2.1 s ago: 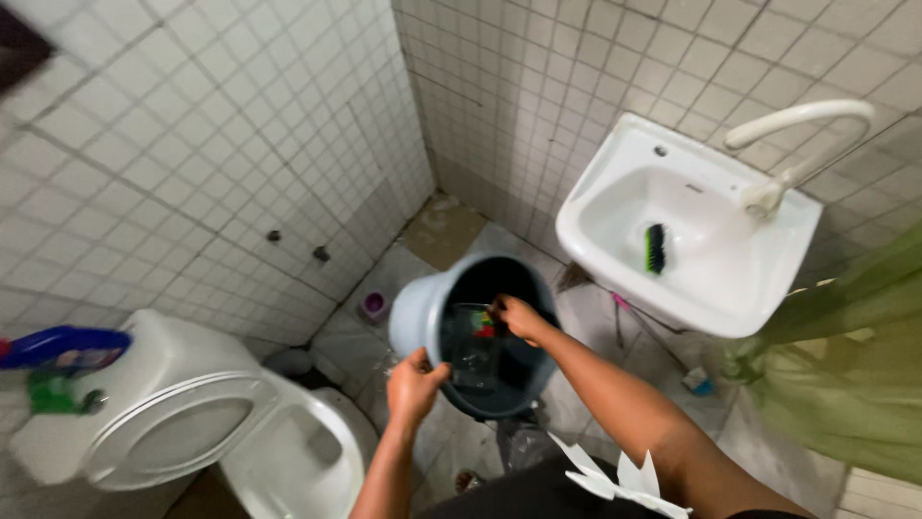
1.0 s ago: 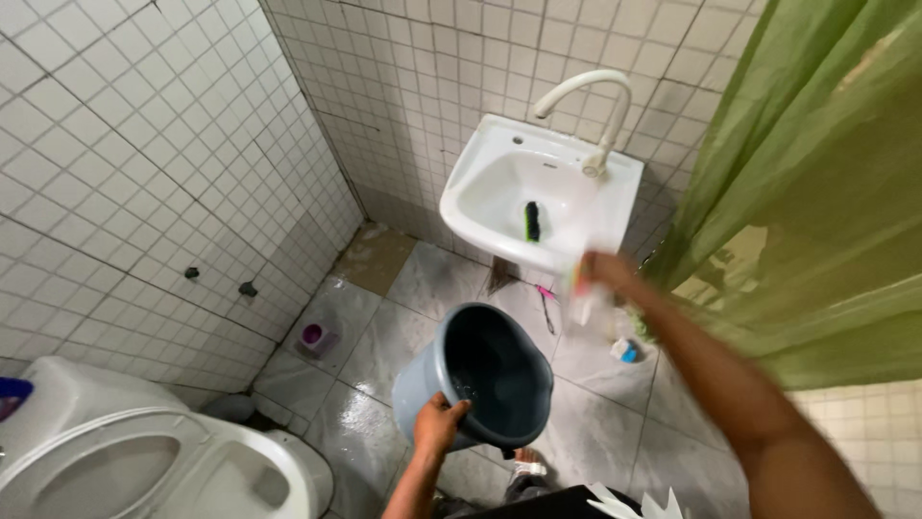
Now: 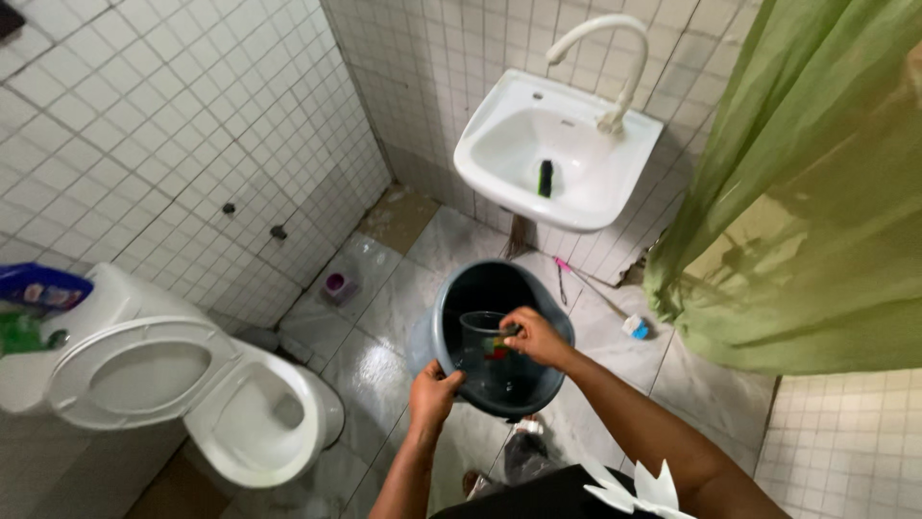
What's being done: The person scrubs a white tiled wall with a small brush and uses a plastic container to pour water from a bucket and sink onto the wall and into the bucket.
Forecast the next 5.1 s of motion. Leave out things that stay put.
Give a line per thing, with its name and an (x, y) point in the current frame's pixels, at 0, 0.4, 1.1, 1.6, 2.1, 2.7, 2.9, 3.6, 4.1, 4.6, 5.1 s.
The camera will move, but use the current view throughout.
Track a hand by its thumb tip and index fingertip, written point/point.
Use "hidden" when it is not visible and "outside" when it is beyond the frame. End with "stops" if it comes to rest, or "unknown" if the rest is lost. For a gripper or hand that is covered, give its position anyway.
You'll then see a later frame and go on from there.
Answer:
grey-blue plastic bucket: (493, 339) (508, 360) (585, 327) (642, 315) (672, 325) (696, 336) (694, 332) (632, 323) (652, 297) (735, 231) (835, 212)
clear plastic container with colourful label: (484, 343) (505, 362) (505, 362) (505, 362) (588, 347) (641, 349) (640, 334) (768, 273) (768, 273) (768, 273) (881, 214)
green curtain: (800, 202) (800, 202) outside outside outside outside outside (869, 93) outside (733, 219) (733, 219)
left hand: (461, 375)/(460, 372) (474, 395)/(471, 394) (567, 362)/(562, 361) (621, 356)/(603, 359) (658, 377)/(642, 372) (689, 371)/(661, 389) (686, 363)/(666, 383) (631, 365)/(622, 365) (642, 339)/(630, 337) (740, 282)/(721, 282) (828, 280)/(805, 274)
right hand: (508, 340)/(505, 329) (595, 315)/(592, 303) (732, 192)/(734, 171) (636, 337)/(623, 295) (619, 337)/(619, 305) (655, 342)/(645, 325) (632, 318)/(627, 307) (651, 121)/(629, 107) (865, 62)/(846, 60) (886, 117)/(871, 114) (805, 223)/(766, 218)

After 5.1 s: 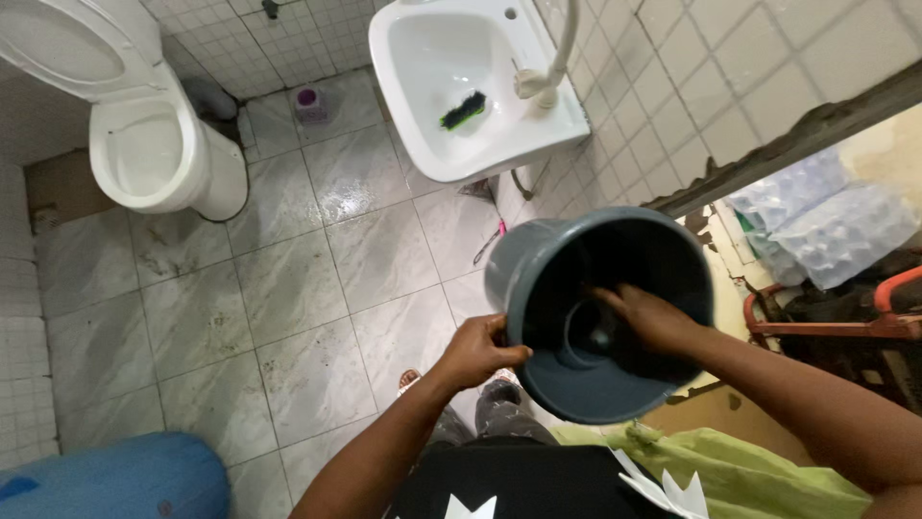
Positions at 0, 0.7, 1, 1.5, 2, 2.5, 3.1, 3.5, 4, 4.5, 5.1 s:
grey-blue plastic bucket: (598, 310) (549, 287) (501, 279) (397, 254) (164, 130) outside (33, 24) (125, 91) (289, 218) (312, 247) (306, 270)
clear plastic container with colourful label: (588, 329) (534, 298) (476, 296) (485, 239) (383, 242) (302, 138) (308, 144) (319, 158) (344, 193) (348, 205) (362, 206)
left hand: (524, 356)/(525, 341) (512, 347)/(505, 338) (474, 333)/(472, 326) (386, 307)/(380, 297) (212, 240)/(213, 232) (132, 168)/(119, 171) (188, 165)/(156, 182) (193, 174)/(167, 198) (293, 249)/(293, 254) (321, 269)/(294, 271) (399, 267)/(390, 206)
right hand: (622, 318)/(597, 288) (530, 315)/(518, 290) (497, 290)/(501, 282) (536, 223)/(536, 225) (452, 233)/(456, 238) (342, 148)/(349, 142) (329, 149)/(335, 143) (358, 174)/(362, 170) (424, 239)/(427, 239) (421, 256)/(425, 254) (420, 246)/(429, 222)

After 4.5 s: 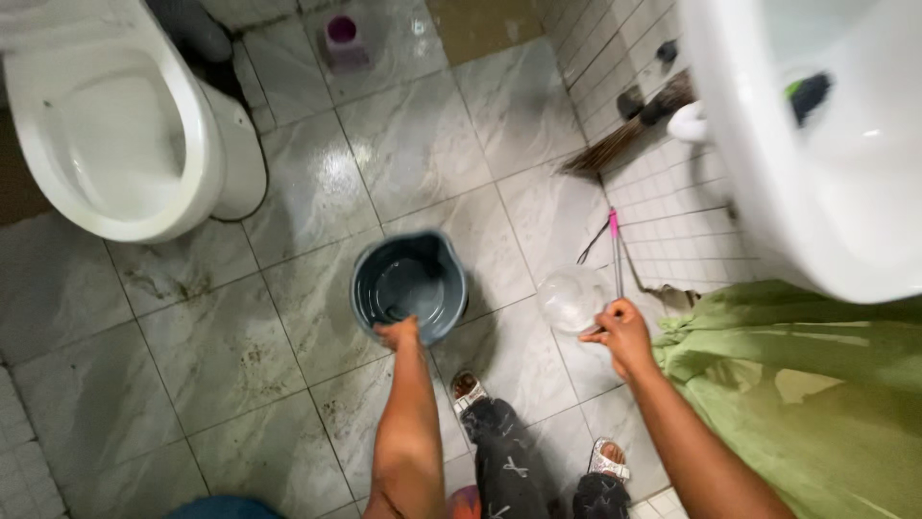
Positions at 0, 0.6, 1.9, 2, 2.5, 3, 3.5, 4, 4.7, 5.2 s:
grey-blue plastic bucket: (409, 288) (404, 311) stops
clear plastic container with colourful label: (573, 300) (764, 410) hidden hidden hidden (909, 472) outside (921, 455) outside (891, 404)
green curtain: (807, 396) (807, 396) outside outside outside outside outside outside outside outside
left hand: (416, 312)/(376, 314) (758, 470)/(710, 336) unknown
right hand: (597, 317)/(605, 316) (833, 452)/(844, 400) outside/(786, 511) (868, 516)/(862, 501) unknown

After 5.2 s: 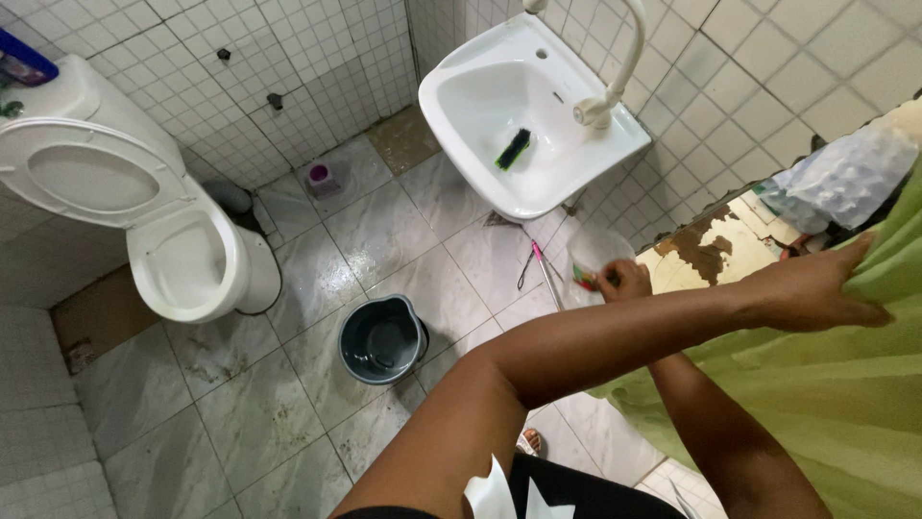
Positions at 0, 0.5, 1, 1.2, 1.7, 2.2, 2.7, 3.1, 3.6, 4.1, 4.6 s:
clear plastic container with colourful label: (594, 267) (595, 170) (574, 83) (561, 90) (583, 93) (593, 146) (464, 211) (363, 283) (245, 376) (199, 421) (295, 327)
green curtain: (814, 368) (712, 224) (712, 224) (712, 224) (712, 224) (712, 224) (712, 224) hidden hidden hidden hidden
left hand: (887, 326)/(866, 231) (594, 213)/(613, 158) (449, 180)/(450, 164) (441, 192)/(440, 177) (430, 234)/(423, 218) (402, 284)/(386, 268) (348, 409)/(322, 397) outside outside outside outside
right hand: (594, 278)/(606, 277) (571, 157)/(581, 152) (555, 79)/(558, 77) (556, 99)/(555, 93) (581, 122)/(588, 114) (605, 176)/(613, 172) (487, 231)/(492, 225) (392, 295)/(396, 286) (274, 381)/(284, 370) (237, 425)/(242, 414) (328, 337)/(335, 330)

